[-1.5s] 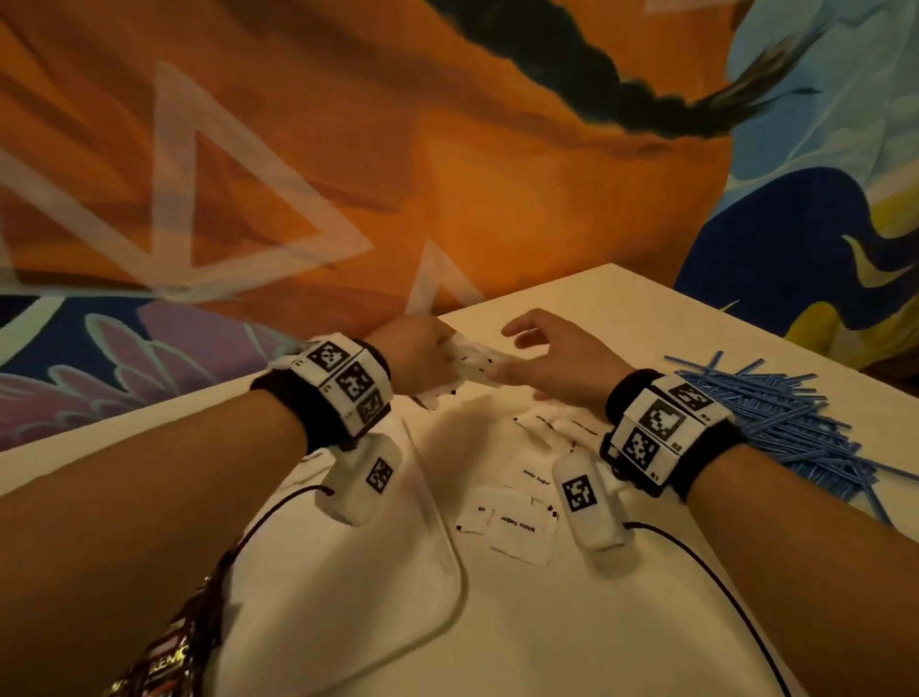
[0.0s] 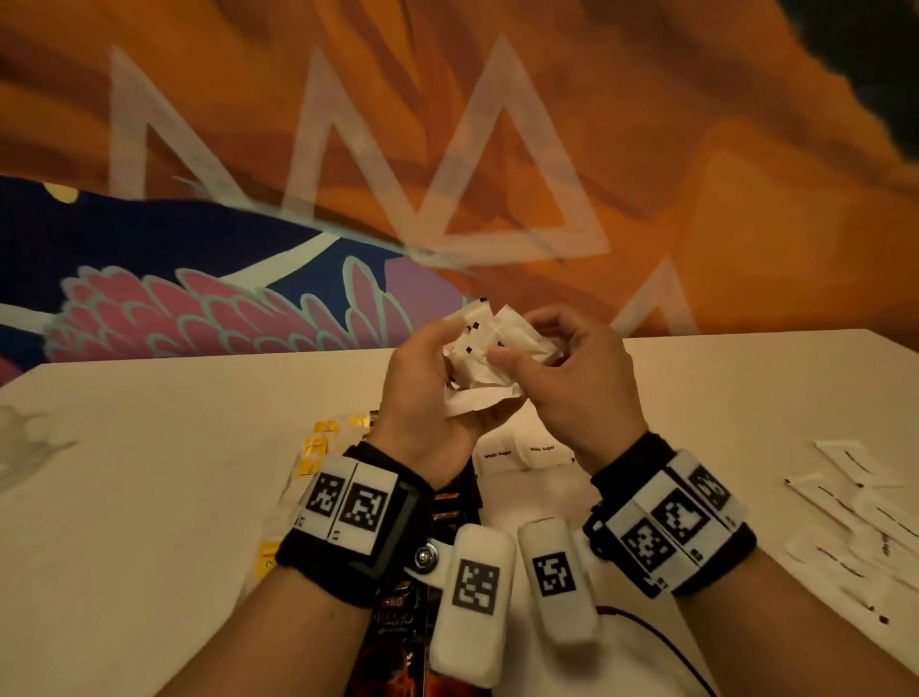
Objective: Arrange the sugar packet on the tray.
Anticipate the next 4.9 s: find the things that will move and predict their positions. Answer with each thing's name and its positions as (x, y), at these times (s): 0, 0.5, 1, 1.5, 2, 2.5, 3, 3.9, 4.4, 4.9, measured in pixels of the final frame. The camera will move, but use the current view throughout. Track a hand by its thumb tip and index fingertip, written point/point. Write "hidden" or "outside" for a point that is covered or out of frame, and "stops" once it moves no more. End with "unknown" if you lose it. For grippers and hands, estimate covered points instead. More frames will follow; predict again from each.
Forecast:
bunch of white sugar packets: (485, 356) (435, 323) (425, 318) (383, 309) (397, 316) (422, 329) (433, 332) (425, 341) (427, 342) (456, 373)
white sugar packet: hidden (494, 326) (518, 331) (505, 471) (501, 474) stops
white sugar packet: hidden hidden hidden hidden hidden (465, 343) (488, 316) (537, 405) (550, 458) (538, 458)
left hand: (475, 326)/(509, 324) (458, 302)/(469, 305) (433, 294)/(444, 297) (389, 275)/(392, 276) (401, 284)/(406, 288) (444, 294)/(450, 302) (478, 327)/(476, 322) (451, 327)/(453, 332) (445, 334)/(444, 334) (483, 364)/(486, 371)
right hand: (488, 349)/(504, 332) (518, 325)/(527, 315) (526, 335)/(540, 322) (499, 456)/(515, 445) (502, 451)/(526, 442) (470, 344)/(484, 339) (495, 329)/(525, 326) (536, 391)/(555, 385) (540, 448)/(564, 433) (475, 340)/(483, 335)

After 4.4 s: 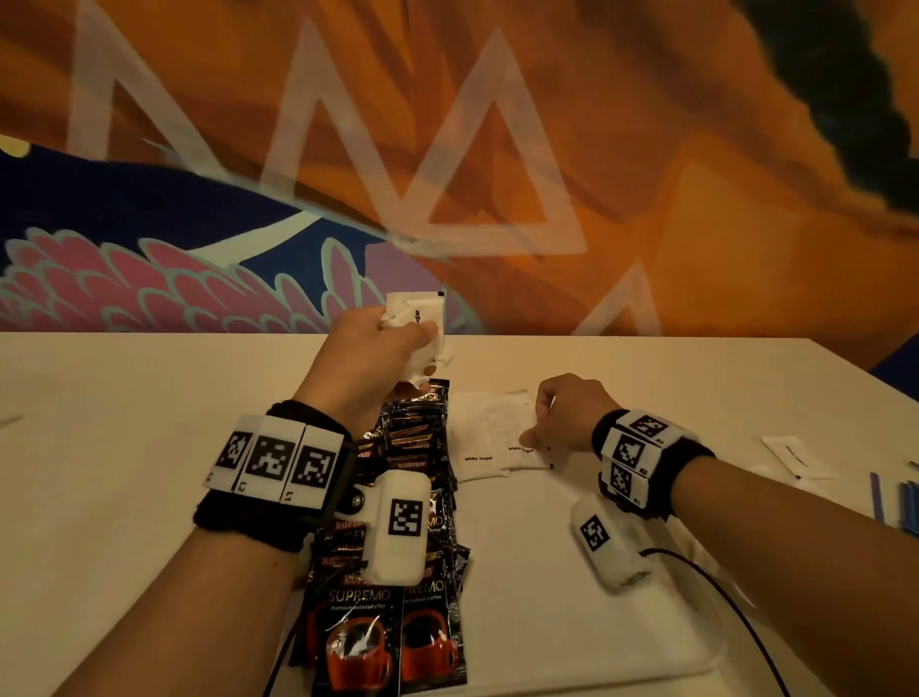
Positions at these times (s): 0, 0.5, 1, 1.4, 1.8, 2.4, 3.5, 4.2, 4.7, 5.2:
bunch of white sugar packets: (418, 325) (447, 357) (417, 344) (390, 323) (402, 329) (459, 382) (448, 375) (425, 348) (435, 342) (434, 372)
white sugar packet: hidden hidden (470, 334) (489, 447) (476, 468) stops
white sugar packet: hidden hidden hidden hidden hidden hidden (485, 325) (533, 464) stops
left hand: (432, 319)/(432, 319) (469, 350)/(471, 357) (447, 332)/(452, 339) (402, 306)/(415, 311) (417, 314)/(426, 319) (474, 366)/(462, 352) (479, 327)/(477, 338) (436, 297)/(443, 313) (439, 315)/(450, 314) (456, 336)/(462, 333)
right hand: (515, 436)/(539, 422) (463, 325)/(471, 321) (476, 324)/(493, 321) (491, 437)/(508, 432) (471, 459)/(496, 448) (464, 331)/(467, 331) (492, 298)/(488, 295) (529, 459)/(542, 451) (522, 460)/(543, 438) (477, 335)/(482, 335)

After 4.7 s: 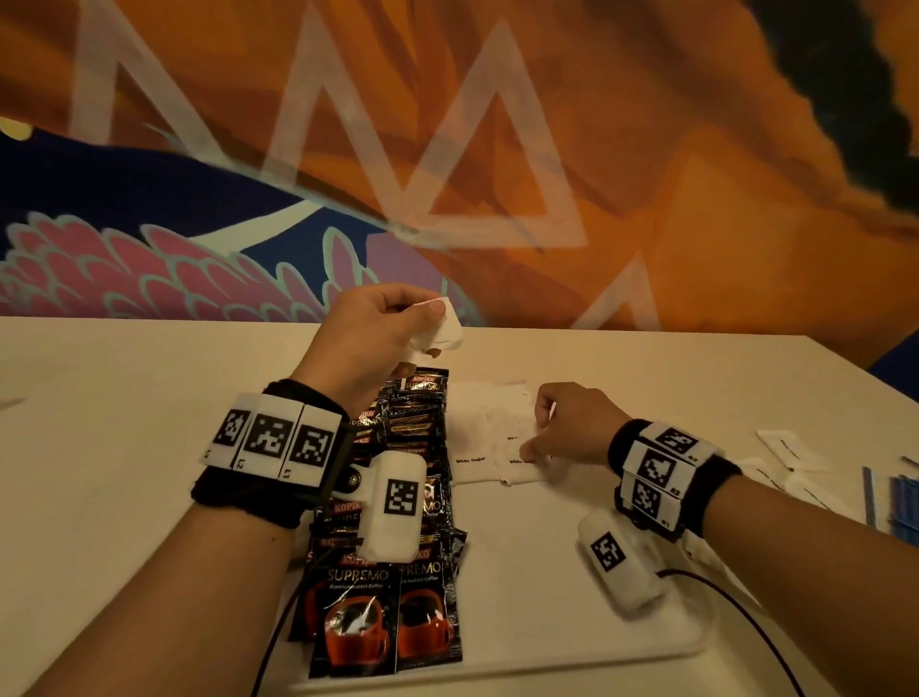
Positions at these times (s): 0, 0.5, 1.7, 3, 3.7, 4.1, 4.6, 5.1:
bunch of white sugar packets: (435, 329) (434, 359) hidden hidden hidden hidden hidden hidden
white sugar packet: hidden (471, 325) (473, 365) (481, 482) stops
white sugar packet: hidden hidden hidden (472, 337) (470, 333) (488, 330) (513, 410) (529, 475)
left hand: (440, 302)/(450, 301) (457, 324)/(462, 321) (445, 290)/(434, 317) (466, 310)/(460, 291) (475, 314)/(475, 310) (469, 318)/(470, 339) (437, 290)/(445, 298) (449, 289)/(454, 293)
right hand: (519, 449)/(540, 427) (477, 322)/(482, 322) (488, 356)/(500, 338) (477, 320)/(474, 332) (486, 331)/(490, 319) (496, 301)/(508, 297) (515, 407)/(532, 404) (522, 477)/(548, 455)

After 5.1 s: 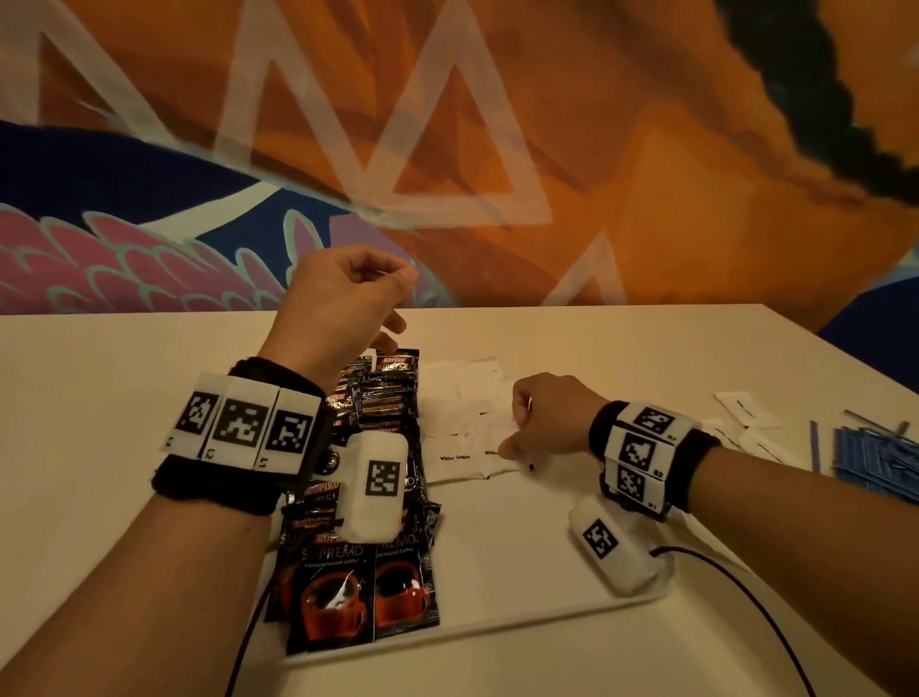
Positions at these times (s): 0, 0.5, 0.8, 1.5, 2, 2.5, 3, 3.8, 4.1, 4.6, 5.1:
small bunch of white sugar packets: hidden (670, 499) (670, 499) (691, 488) (690, 484) (695, 418) (462, 357) (399, 317) (389, 330) (371, 299) (385, 305)
white sugar packet: hidden hidden hidden hidden hidden hidden (550, 340) (477, 326) (466, 308) (457, 474) (455, 485)
left hand: (411, 263)/(416, 268) (529, 317)/(525, 327) (733, 423)/(683, 423) (751, 541)/(723, 469) (746, 528)/(724, 470) (789, 463)/(756, 392) (533, 314)/(530, 315) (459, 293)/(451, 296) (437, 275)/(432, 292) (396, 252)/(390, 274) (375, 308)/(416, 279)
right hand: (494, 449)/(519, 426) (641, 407)/(643, 416) (755, 446)/(751, 455) (822, 488)/(813, 495) (803, 478)/(789, 483) (772, 422)/(780, 407) (532, 311)/(536, 310) (464, 324)/(475, 279) (479, 318)/(484, 310) (462, 462)/(476, 449) (455, 442)/(481, 432)

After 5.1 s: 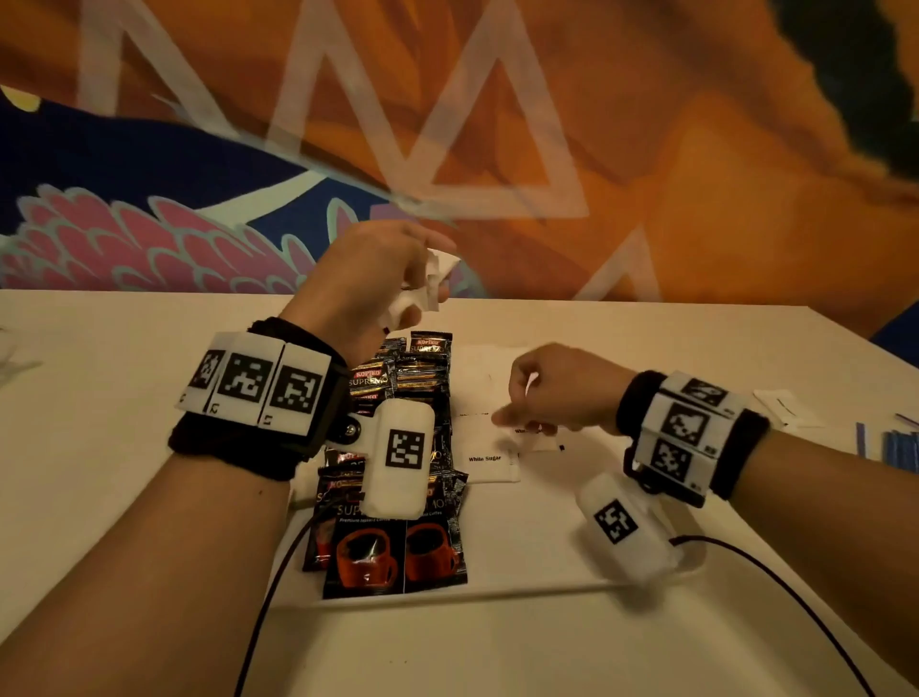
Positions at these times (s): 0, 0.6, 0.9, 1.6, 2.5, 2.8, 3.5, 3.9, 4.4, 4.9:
white sugar packet: hidden (456, 258) (483, 261) (520, 403) (534, 454) (534, 454) (534, 454) hidden hidden hidden
white sugar packet: hidden hidden hidden (411, 280) (469, 285) (488, 301) (499, 389) (490, 473) (489, 483) hidden
left hand: (418, 278)/(458, 251) (478, 267)/(456, 252) (475, 271)/(467, 267) (420, 238)/(427, 239) (479, 288)/(479, 280) (473, 273)/(477, 287) (454, 262)/(458, 271) (451, 251)/(456, 255) (462, 256)/(464, 262) (745, 337)/(721, 336)
right hand: (487, 415)/(513, 407) (482, 266)/(483, 250) (505, 253)/(509, 247) (533, 402)/(546, 400) (515, 283)/(524, 301) (499, 304)/(520, 293) (500, 382)/(510, 379) (481, 467)/(496, 458) (507, 445)/(518, 449) (843, 437)/(829, 442)

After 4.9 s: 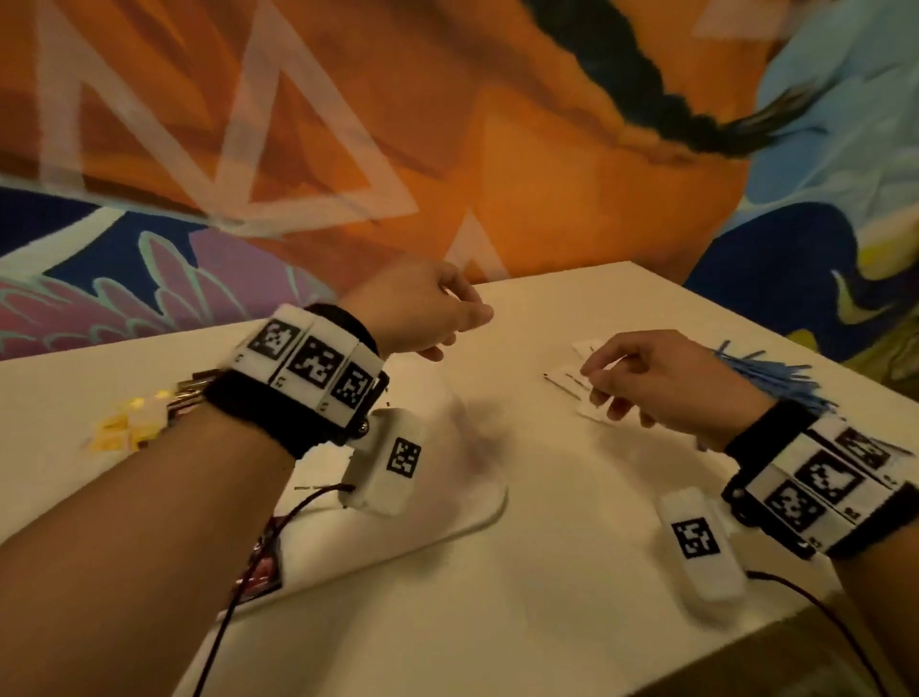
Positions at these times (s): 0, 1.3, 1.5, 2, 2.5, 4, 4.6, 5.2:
bunch of white sugar packets: (580, 382) (616, 388) (614, 394) (576, 359) (389, 314) (203, 379) (201, 375) (174, 413)
white sugar packet: hidden hidden hidden (617, 387) (604, 400) (347, 446) (356, 473) (329, 476)
left hand: (492, 305)/(480, 307) (608, 409)/(609, 378) (607, 410)/(609, 379) (560, 374)/(576, 348) (370, 338)/(382, 304) (213, 349)/(230, 364) (217, 364)/(231, 374) (218, 345)/(226, 363)
right hand: (589, 372)/(582, 379) (725, 412)/(715, 419) (702, 400)/(695, 410) (627, 376)/(626, 374) (566, 400)/(585, 375) (357, 430)/(362, 430) (361, 466)/(382, 445) (251, 359)/(255, 337)

